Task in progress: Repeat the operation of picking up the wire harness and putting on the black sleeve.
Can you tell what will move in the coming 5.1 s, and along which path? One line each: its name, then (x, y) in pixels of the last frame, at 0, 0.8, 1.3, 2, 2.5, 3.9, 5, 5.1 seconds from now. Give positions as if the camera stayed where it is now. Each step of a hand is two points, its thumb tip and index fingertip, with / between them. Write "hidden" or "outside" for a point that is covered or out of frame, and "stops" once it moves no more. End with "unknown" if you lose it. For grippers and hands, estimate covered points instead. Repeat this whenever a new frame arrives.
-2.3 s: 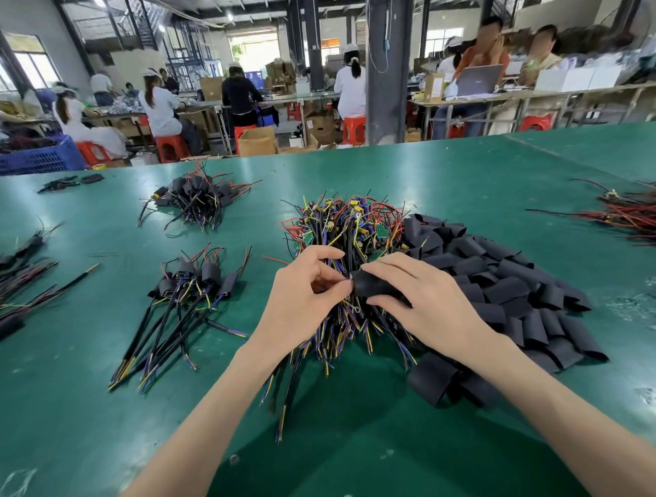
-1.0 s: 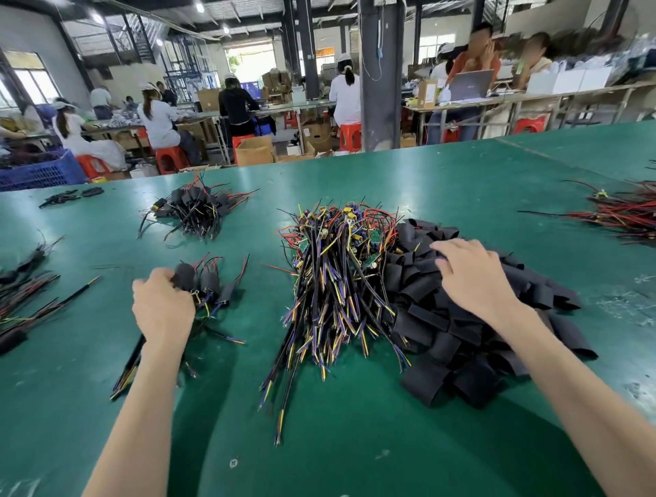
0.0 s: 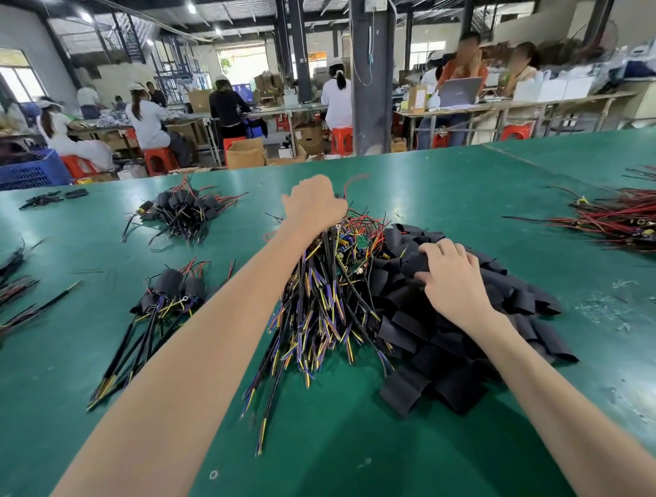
wire harness: (330, 213) (294, 256) (288, 271) (294, 279) (320, 292) (301, 299) (154, 320) (155, 326)
black sleeve: (415, 266) (399, 265) (390, 269) (394, 261) (358, 286) (338, 296) (185, 283) (185, 283)
left hand: (337, 197)/(327, 208) (295, 260)/(299, 253) (294, 269)/(300, 263) (300, 275)/(304, 272) (303, 308)/(334, 265) (322, 295)/(325, 265) (176, 294)/(173, 281) (205, 262)/(211, 246)
right hand: (419, 272)/(422, 249) (385, 276)/(394, 253) (380, 281)/(384, 259) (385, 273)/(390, 249) (359, 299)/(357, 269) (346, 308)/(346, 284) (438, 281)/(444, 278) (437, 280)/(446, 274)

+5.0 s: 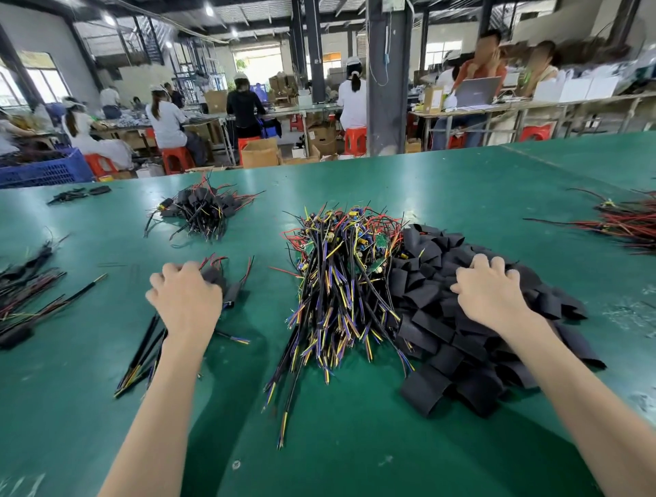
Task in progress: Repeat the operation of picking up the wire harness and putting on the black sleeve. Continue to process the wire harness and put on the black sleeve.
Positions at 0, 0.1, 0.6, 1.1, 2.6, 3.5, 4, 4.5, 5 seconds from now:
wire harness: hidden hidden (327, 229) (315, 158) (309, 256) (346, 280) (346, 290) (336, 293) (249, 245)
black sleeve: hidden hidden hidden (449, 256) (414, 255) (381, 283) (376, 291) (369, 294) (283, 227)
left hand: (198, 289)/(195, 276) (227, 259)/(232, 243) (323, 227)/(317, 235) (301, 158)/(309, 148) (300, 258)/(309, 249) (350, 283)/(352, 277) (346, 290)/(357, 279) (342, 293)/(348, 281) (257, 237)/(254, 227)
right hand: (458, 283)/(464, 280) (457, 282)/(466, 276) (463, 276)/(477, 275) (443, 255)/(465, 246) (401, 270)/(410, 247) (376, 298)/(376, 272) (372, 305)/(368, 277) (366, 307)/(364, 280) (446, 249)/(438, 239)

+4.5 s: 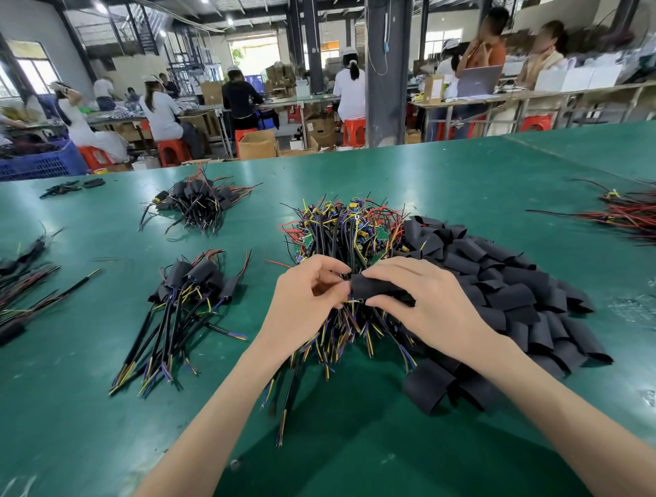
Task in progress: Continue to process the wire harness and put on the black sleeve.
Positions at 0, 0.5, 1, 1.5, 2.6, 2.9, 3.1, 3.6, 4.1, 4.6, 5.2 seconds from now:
wire harness: (336, 286) (244, 236) (180, 306) (179, 312) stops
black sleeve: (371, 287) (281, 218) (209, 273) stops
wire harness: hidden hidden hidden (338, 217) (292, 238) (289, 255) (303, 264) (309, 274) (311, 276) (336, 281) (347, 294)
black sleeve: hidden hidden hidden hidden (417, 262) (407, 269) (402, 272) (414, 254) (417, 253) (387, 278) (372, 296)
left hand: (342, 286)/(349, 273) (254, 229)/(250, 218) (190, 292)/(193, 274) (343, 186)/(350, 200) (290, 245)/(296, 227) (285, 259)/(293, 240) (293, 269)/(304, 249) (298, 281)/(316, 264) (295, 283)/(318, 264) (335, 287)/(338, 265) (350, 296)/(357, 270)
right hand: (368, 300)/(365, 273) (450, 240)/(441, 230) (464, 294)/(439, 278) (440, 304)/(442, 290) (401, 273)/(414, 249) (392, 279)/(400, 256) (390, 283)/(396, 257) (400, 267)/(410, 239) (402, 267)/(407, 236) (381, 296)/(383, 261) (364, 312)/(360, 279)

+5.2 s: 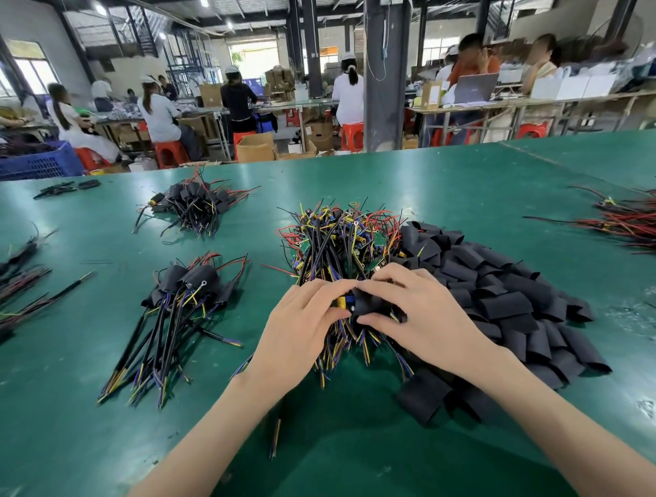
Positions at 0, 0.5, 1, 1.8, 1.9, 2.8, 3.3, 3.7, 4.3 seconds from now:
wire harness: (343, 301) (332, 309) (323, 311) (176, 272) (170, 307) (164, 323) stops
black sleeve: (369, 303) (362, 307) (356, 310) (204, 247) (199, 278) stops
wire harness: hidden hidden hidden hidden hidden (347, 228) (356, 175) (318, 161) (299, 283)
black sleeve: hidden hidden hidden hidden hidden hidden (446, 270) (421, 263) (407, 272)
left hand: (346, 304)/(354, 278) (350, 319)/(342, 304) (334, 313)/(345, 298) (182, 262)/(187, 249) (170, 282)/(180, 263) (356, 201)/(345, 211) (349, 164)/(355, 169) (305, 142)/(325, 159) (298, 278)/(296, 285)
right hand: (361, 320)/(357, 286) (359, 318)/(357, 289) (355, 322)/(353, 292) (449, 289)/(435, 273) (451, 300)/(434, 282) (455, 295)/(455, 279) (450, 287)/(451, 265) (425, 277)/(428, 255) (407, 284)/(405, 260)

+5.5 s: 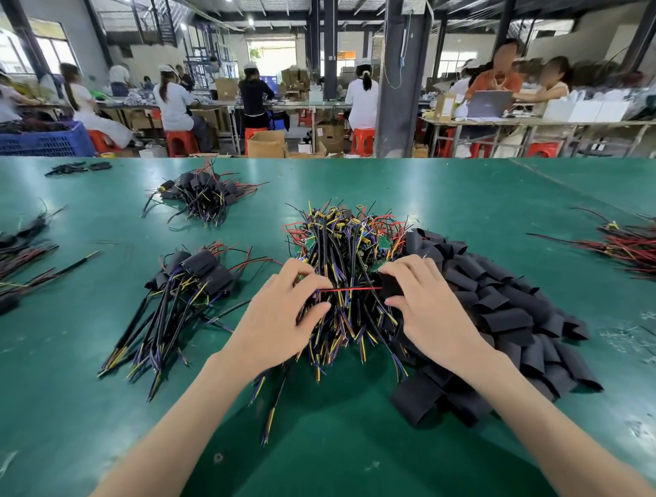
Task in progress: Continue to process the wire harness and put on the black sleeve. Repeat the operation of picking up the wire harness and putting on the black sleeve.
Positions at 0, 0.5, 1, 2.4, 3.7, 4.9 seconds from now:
wire harness: (315, 293) (324, 289) (320, 287) (320, 289) (335, 300) (326, 302)
black sleeve: (390, 286) (382, 290) (407, 269) (407, 266) (364, 300) (361, 301)
left hand: (323, 300)/(327, 286) (325, 294)/(333, 275) (315, 292)/(329, 275) (318, 291)/(328, 274) (341, 310)/(347, 274) (339, 307)/(340, 307)
right hand: (392, 302)/(382, 276) (378, 304)/(375, 276) (399, 282)/(407, 258) (412, 282)/(402, 253) (360, 313)/(358, 286) (360, 309)/(359, 292)

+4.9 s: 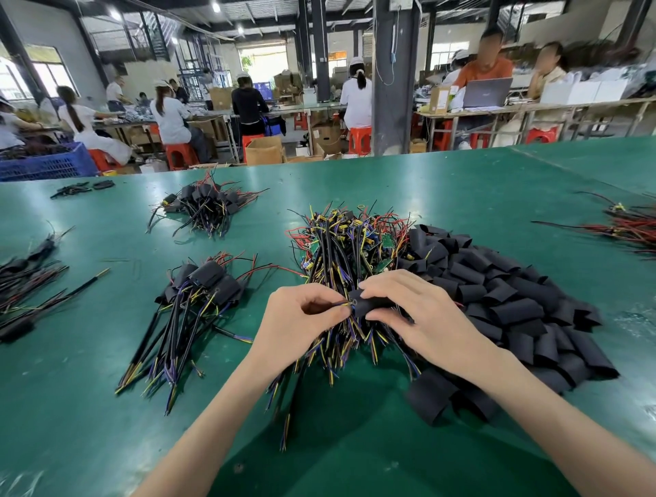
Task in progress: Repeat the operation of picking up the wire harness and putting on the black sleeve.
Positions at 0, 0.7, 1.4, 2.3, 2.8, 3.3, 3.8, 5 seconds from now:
wire harness: (333, 305) (185, 300) (180, 313) stops
black sleeve: (368, 302) (211, 250) (201, 271) stops
wire harness: hidden hidden hidden (320, 225) (329, 209) (329, 201) (329, 195) (297, 214)
black sleeve: hidden hidden (417, 301) (422, 278) (421, 278) (422, 277) (423, 279) (426, 264)
left hand: (347, 310)/(348, 309) (188, 291)/(191, 249) (308, 232)/(316, 223) (319, 195)/(312, 208) (333, 213)/(333, 198) (320, 203)/(327, 199) (330, 188)/(329, 188) (306, 222)/(305, 200)
right hand: (367, 311)/(365, 294) (469, 251)/(468, 225) (409, 309)/(397, 282) (416, 282)/(413, 260) (412, 284)/(408, 260) (413, 283)/(410, 259) (413, 285)/(410, 261) (415, 274)/(420, 253)

